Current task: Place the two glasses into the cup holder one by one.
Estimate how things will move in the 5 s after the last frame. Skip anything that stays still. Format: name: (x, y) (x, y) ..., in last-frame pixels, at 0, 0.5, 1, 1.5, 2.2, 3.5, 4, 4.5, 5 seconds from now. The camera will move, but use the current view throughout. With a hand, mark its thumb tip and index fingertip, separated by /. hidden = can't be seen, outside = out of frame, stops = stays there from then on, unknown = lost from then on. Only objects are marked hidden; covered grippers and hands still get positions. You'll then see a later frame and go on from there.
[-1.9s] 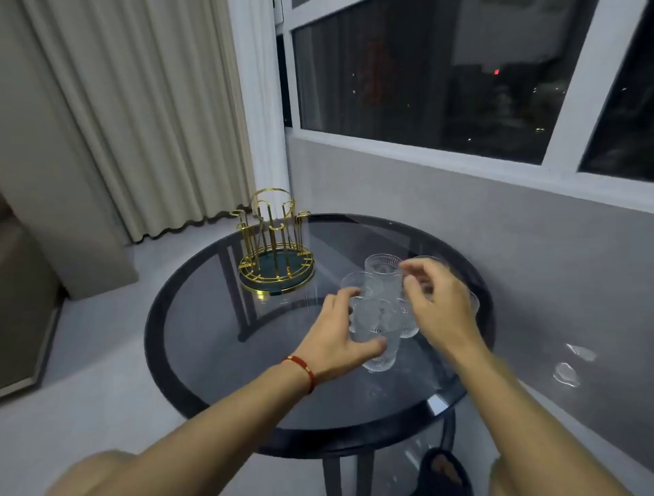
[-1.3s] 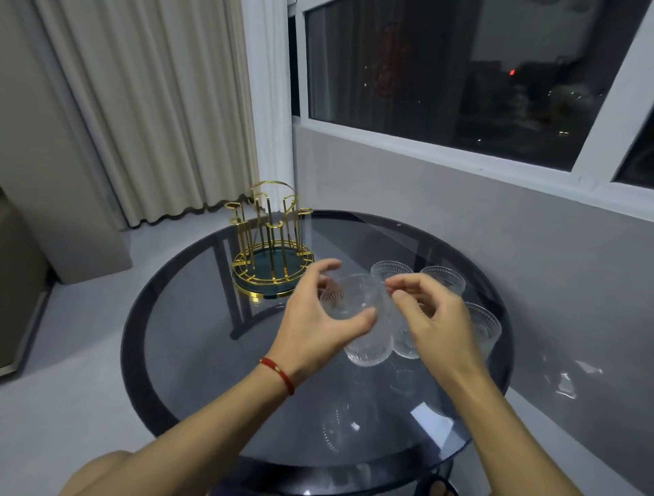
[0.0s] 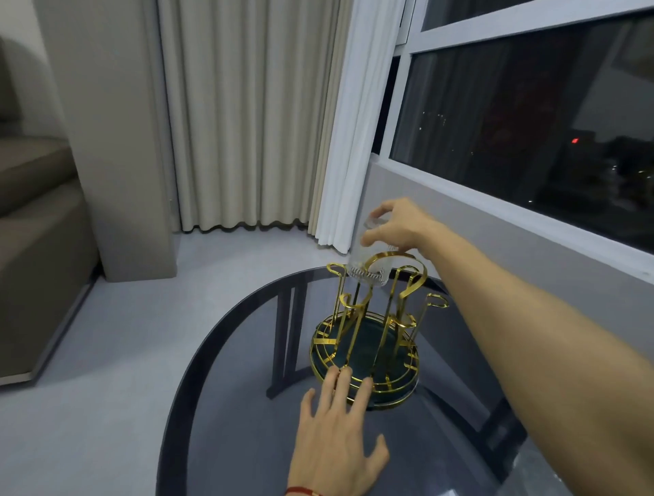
clear ribbed glass: (372, 256) (364, 280) stops
clear ribbed glass: outside outside outside outside (482, 399) (331, 286) (328, 295) (334, 292) (334, 292)
left hand: (387, 435)/(373, 374) (385, 436)/(372, 376) (408, 438)/(390, 376) outside/(540, 456) (401, 386)/(398, 375) (366, 438)/(390, 391) (364, 437)/(385, 391) (428, 470)/(426, 406) outside
right hand: (361, 243)/(368, 219) (357, 268)/(354, 256) (515, 310)/(497, 296) (617, 469)/(607, 440) (519, 402)/(507, 369) (329, 272)/(329, 247) (319, 271)/(324, 251) (440, 427)/(422, 371) outside

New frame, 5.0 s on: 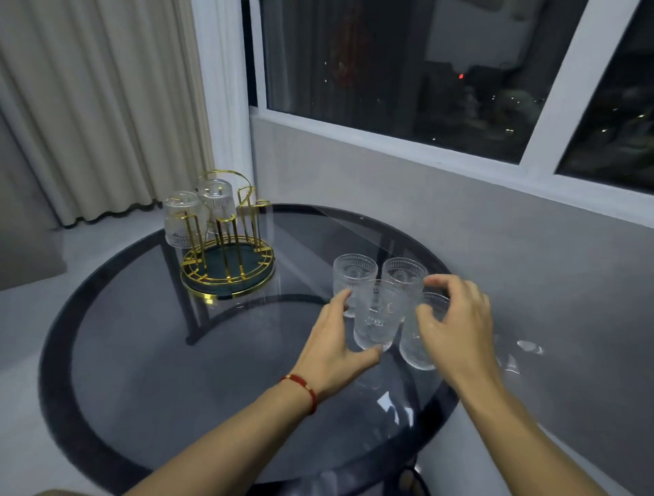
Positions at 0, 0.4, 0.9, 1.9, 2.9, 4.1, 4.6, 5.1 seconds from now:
clear ribbed glass: (377, 315) (377, 316) (279, 306) (279, 161) (236, 201) (244, 208) stops
clear ribbed glass: (422, 333) (422, 333) (422, 333) (422, 333) (422, 333) (422, 333) (427, 332) (313, 322)
left hand: (384, 347)/(355, 288) (400, 327)/(358, 282) (296, 307)/(268, 279) (250, 304)/(241, 276) (250, 304)/(242, 276) (308, 324)/(303, 286) (338, 354)/(341, 315) (331, 337)/(310, 269)
right hand: (424, 311)/(420, 284) (422, 301)/(424, 271) (314, 299)/(311, 281) (280, 149)/(304, 131) (241, 204)/(236, 183) (356, 311)/(341, 298) (407, 327)/(453, 298) (303, 323)/(326, 274)

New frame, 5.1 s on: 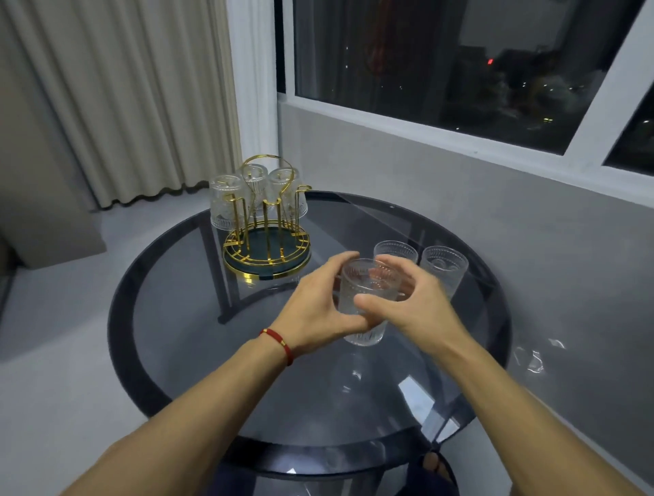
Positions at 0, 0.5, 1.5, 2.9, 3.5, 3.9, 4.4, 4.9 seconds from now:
clear ribbed glass: (367, 301) (297, 260) (236, 193) (238, 218) stops
clear ribbed glass: (442, 271) (442, 271) (442, 271) (442, 271) (443, 280) (449, 269) (309, 257) (324, 197)
left hand: (382, 316)/(360, 252) (305, 266)/(274, 237) (280, 295)/(273, 262) (350, 292)/(357, 273) (356, 295)/(364, 276) (385, 288)/(377, 261) (315, 248)/(295, 231) (295, 282)/(283, 255)
right hand: (356, 302)/(374, 257) (320, 257)/(304, 266) (221, 177)/(237, 150) (442, 272)/(470, 239) (425, 282)/(461, 264) (429, 276)/(453, 237) (332, 255)/(318, 256) (337, 183)/(367, 175)

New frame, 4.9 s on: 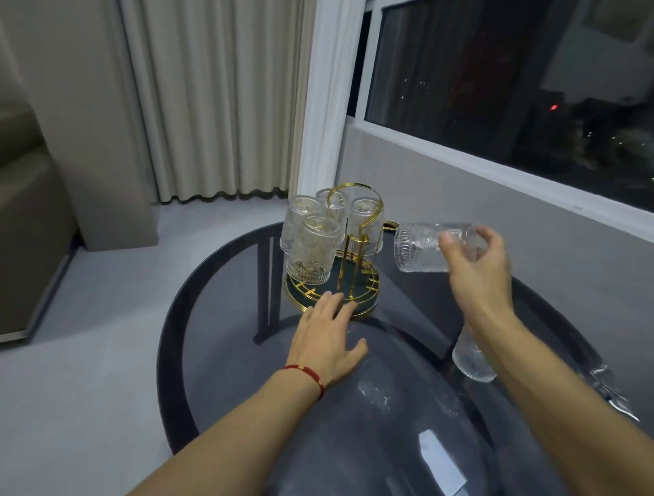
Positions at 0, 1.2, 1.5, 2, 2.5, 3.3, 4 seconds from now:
clear ribbed glass: (433, 248) (381, 245) (399, 251) stops
clear ribbed glass: (474, 356) (474, 356) (474, 356) (476, 342) (411, 317) (362, 239) (353, 262)
left hand: (366, 334)/(353, 297) (360, 338)/(349, 301) (366, 341)/(356, 301) (436, 358)/(408, 309) (397, 308)/(376, 288) (342, 333)/(338, 303) (335, 339)/(337, 309)
right hand: (444, 231)/(475, 225) (388, 252)/(416, 225) (468, 337)/(509, 298) (450, 357)/(477, 320) (428, 319)/(418, 307) (349, 226)/(370, 196) (344, 247)/(356, 223)

